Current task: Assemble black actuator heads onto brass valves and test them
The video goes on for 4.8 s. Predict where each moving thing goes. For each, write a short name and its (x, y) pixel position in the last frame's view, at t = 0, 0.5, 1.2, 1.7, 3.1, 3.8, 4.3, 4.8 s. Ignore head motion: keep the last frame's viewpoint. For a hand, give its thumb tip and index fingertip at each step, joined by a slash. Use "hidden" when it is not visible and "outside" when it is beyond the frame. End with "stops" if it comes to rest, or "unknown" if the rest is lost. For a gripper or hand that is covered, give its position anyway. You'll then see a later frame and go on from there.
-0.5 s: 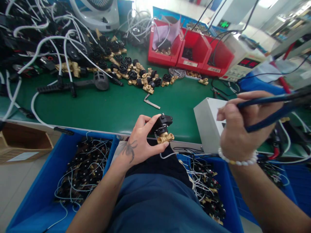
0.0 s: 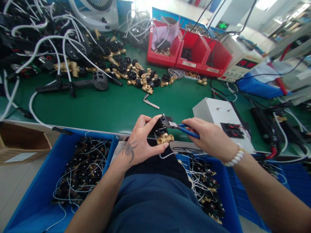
blue-handled cutting pliers: (182, 127) (251, 99) (187, 123) (255, 98) (177, 137) (255, 115) (250, 112) (245, 109)
left hand: (165, 143)/(163, 116) (165, 142)/(162, 116) (165, 142)/(163, 115) (166, 142)/(163, 116) (163, 142)/(158, 131) stops
right hand: (192, 124)/(187, 121) (210, 113)/(208, 107) (193, 122)/(187, 119) (209, 110)/(205, 106) (167, 144)/(159, 129) (209, 117)/(205, 113) unknown

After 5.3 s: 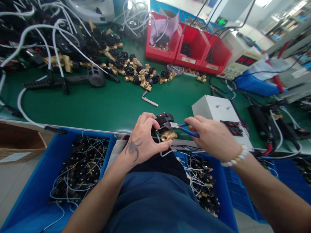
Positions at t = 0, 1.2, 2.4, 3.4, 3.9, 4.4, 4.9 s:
brass valve with black actuator head: (165, 126) (164, 126) (165, 125) (185, 133) (185, 133) (176, 142) (178, 143)
blue-handled cutting pliers: (183, 127) (194, 120) (195, 120) hidden hidden (186, 122) (186, 122)
left hand: (167, 140)/(158, 130) (166, 139)/(157, 131) (167, 138)/(157, 130) (185, 148)/(182, 141) (179, 145)/(178, 133) (185, 156)/(171, 129) (173, 131)/(173, 129)
right hand: (196, 122)/(190, 121) (196, 120)/(191, 117) (190, 124)/(184, 119) (185, 142)/(183, 108) (190, 140)/(184, 114) (214, 101)/(214, 95) (214, 99)/(211, 99)

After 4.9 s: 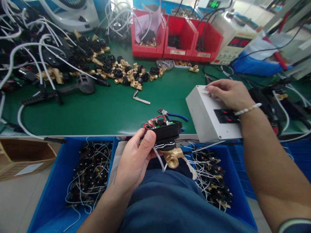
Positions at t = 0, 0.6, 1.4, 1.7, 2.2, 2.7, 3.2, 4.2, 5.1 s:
brass valve with black actuator head: (165, 138) (164, 139) (169, 142) (169, 142) (164, 134) (164, 135) (158, 132) (161, 137) (162, 138)
left hand: (155, 127)/(162, 125) (172, 143)/(158, 124) (180, 156)/(164, 128) (183, 156)/(164, 127) (149, 124)/(161, 122) (148, 124)/(163, 123) (145, 122)/(158, 122) (144, 127)/(168, 131) (144, 126)/(167, 130)
right hand: (207, 88)/(204, 88) (209, 86)/(205, 89) (210, 86)/(204, 89) (208, 85)/(206, 90) (207, 82)/(210, 93) (211, 84)/(210, 93) (212, 80)/(210, 92) (211, 79)/(208, 91) (209, 80)/(207, 92)

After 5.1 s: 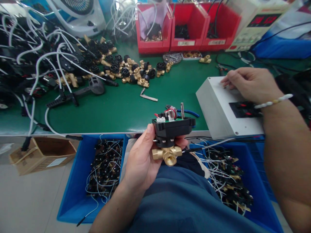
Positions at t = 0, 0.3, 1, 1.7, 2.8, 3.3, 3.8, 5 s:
brass valve with black actuator head: (170, 135) (170, 134) (168, 131) (146, 140) (160, 135) (158, 121) (161, 126) (162, 126)
left hand: (152, 123)/(175, 126) (152, 123)/(174, 126) (150, 123)/(173, 124) (145, 127)/(168, 128) (146, 120)/(172, 119) (163, 123)/(171, 111) (149, 119)/(156, 117) (146, 119)/(156, 116)
right hand: (222, 71)/(221, 84) (223, 70)/(221, 84) (223, 72)/(221, 83) (216, 82)/(220, 84) unknown

